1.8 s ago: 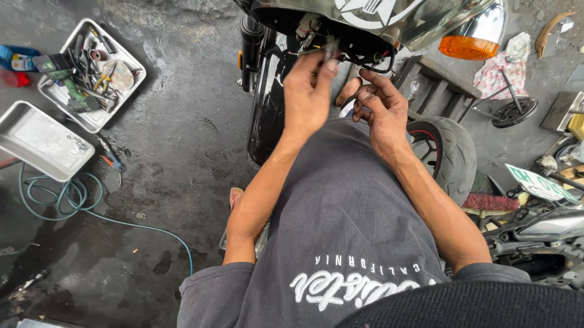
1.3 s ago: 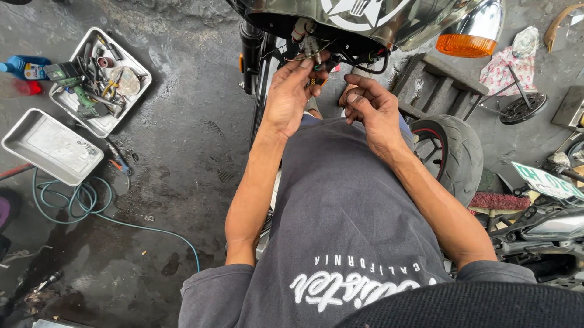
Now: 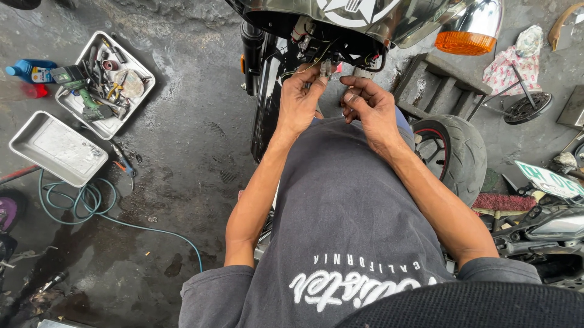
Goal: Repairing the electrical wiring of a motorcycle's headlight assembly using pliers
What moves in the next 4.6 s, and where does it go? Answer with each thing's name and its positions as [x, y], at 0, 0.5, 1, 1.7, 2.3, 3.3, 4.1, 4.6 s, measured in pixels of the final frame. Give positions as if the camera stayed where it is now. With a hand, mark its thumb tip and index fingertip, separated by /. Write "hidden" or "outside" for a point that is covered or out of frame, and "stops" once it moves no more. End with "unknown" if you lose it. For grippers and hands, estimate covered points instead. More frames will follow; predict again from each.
translucent plastic wire connector: [326, 68] [335, 69] [336, 64] [338, 65] [343, 64] [337, 63] [333, 62] [341, 56]
black wiring bundle with yellow leads: [308, 66] [315, 64] [302, 69] [300, 35] [298, 31] [316, 60] [318, 64] [324, 60]
left hand: [325, 79]/[326, 69] [330, 80]/[335, 70] [287, 70]/[290, 64] [293, 42]/[285, 19] [301, 51]/[273, 7] [236, 42]/[241, 38] [286, 82]/[288, 70] [313, 73]/[291, 37]
right hand: [347, 96]/[344, 80] [338, 82]/[338, 63] [333, 69]/[335, 67] [339, 69]/[342, 56] [342, 72]/[346, 56] [337, 70]/[337, 58] [323, 84]/[332, 61] [342, 73]/[346, 50]

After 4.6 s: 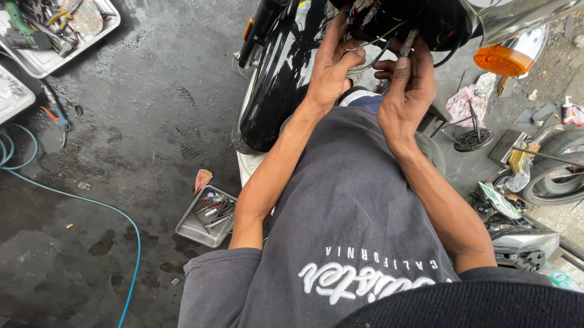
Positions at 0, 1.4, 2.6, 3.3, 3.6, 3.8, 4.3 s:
translucent plastic wire connector: [410, 41] [429, 29] [422, 40] [420, 37] [419, 37] [420, 36] [420, 46]
left hand: [362, 53]/[347, 8] [357, 50]/[361, 4] [360, 40]/[352, 23] [344, 25]/[347, 0] outside outside [351, 13]/[349, 4]
right hand: [405, 59]/[416, 35] [432, 52]/[428, 42] [427, 59]/[427, 45] [426, 56]/[425, 43] [424, 56]/[427, 44] [424, 55]/[426, 43] [423, 60]/[426, 50]

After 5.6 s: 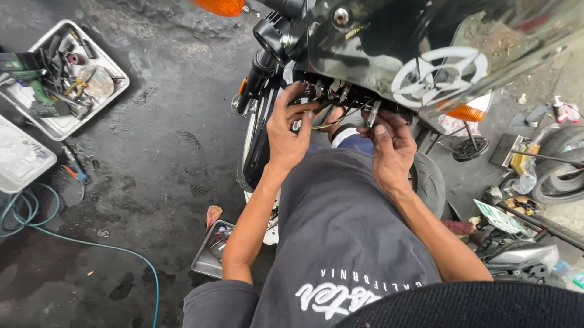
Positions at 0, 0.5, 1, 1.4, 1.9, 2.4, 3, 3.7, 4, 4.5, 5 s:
translucent plastic wire connector: [374, 112] [374, 110] [361, 120] [339, 116] [336, 111] [344, 111] [341, 112] [372, 116] [372, 116] [363, 123] [362, 117]
black wiring bundle with yellow leads: [324, 108] [334, 122] [340, 111] [343, 104] [351, 105] [363, 118] [368, 120] [343, 114] [345, 111] [341, 107] [336, 105]
left hand: [307, 113]/[297, 85] [330, 154]/[334, 152] [369, 136]/[356, 120] [351, 118]/[344, 112] [353, 103]/[345, 106] [359, 104]/[353, 97] [353, 107]/[352, 102] [351, 129]/[353, 123] [363, 125]/[355, 112] [357, 115]/[354, 111] [353, 109]/[347, 109]
right hand: [378, 127]/[382, 113] [374, 129]/[381, 115] [362, 130]/[372, 117] [366, 140]/[364, 133] [395, 134]/[396, 127] [391, 148]/[397, 134] [403, 151]/[411, 136] [399, 151]/[407, 144] [378, 140]/[381, 129] [367, 135]/[378, 127] [368, 131]/[373, 125]

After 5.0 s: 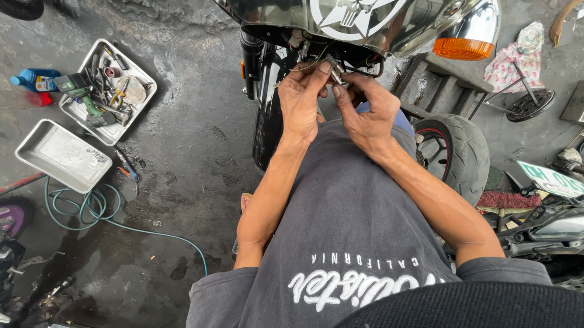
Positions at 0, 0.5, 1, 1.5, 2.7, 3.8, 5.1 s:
black wiring bundle with yellow leads: [312, 64] [311, 65] [311, 68] [297, 60] [295, 72] [298, 77] [289, 73]
left hand: [326, 64]/[324, 67] [331, 61]/[331, 64] [334, 58]/[338, 59] [340, 61]/[336, 73] [345, 41]/[347, 51] outside [352, 61]/[344, 52]
right hand: [338, 84]/[342, 76] [346, 80]/[347, 88] [348, 76]/[352, 85] [338, 87]/[340, 77] [344, 60]/[333, 65] unknown

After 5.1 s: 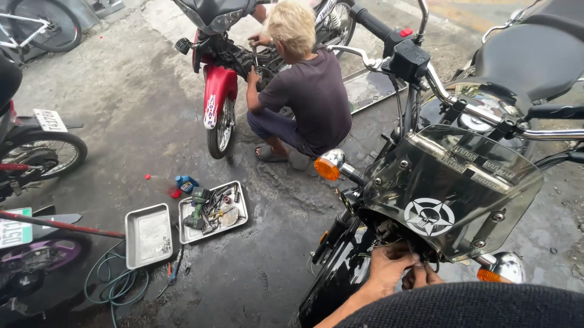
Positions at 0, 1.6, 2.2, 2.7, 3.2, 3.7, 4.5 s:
black wiring bundle with yellow leads: [374, 246] [378, 251] [378, 258] [380, 254] [381, 241] [388, 249] [389, 254]
left hand: [418, 257]/[413, 250] [417, 248]/[422, 257] [421, 257]/[424, 254] [420, 253]/[419, 255] [406, 241]/[412, 247] [407, 256]/[411, 259] [383, 264]/[388, 269]

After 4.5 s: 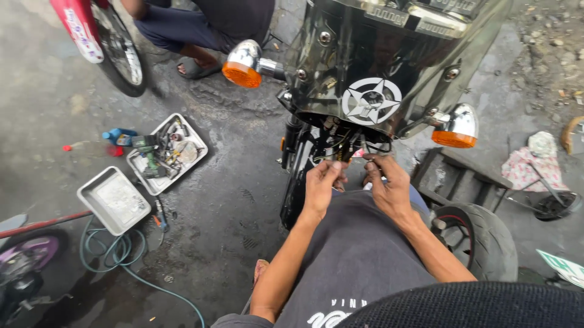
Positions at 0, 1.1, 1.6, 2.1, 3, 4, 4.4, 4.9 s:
black wiring bundle with yellow leads: [342, 150] [347, 150] [346, 152] [344, 151] hidden [344, 146] [354, 148] [354, 148]
left hand: [338, 163]/[345, 165] [325, 132]/[326, 129] [323, 137]/[329, 134] [338, 135]/[343, 132] [356, 144]/[363, 142] [349, 140]/[352, 139] [344, 138]/[350, 141] [339, 137]/[349, 139]
right hand: [371, 163]/[365, 156] [359, 153]/[355, 145] [360, 153]/[359, 146] [358, 152]/[357, 144] [357, 158]/[355, 154] [362, 155]/[361, 143] stops

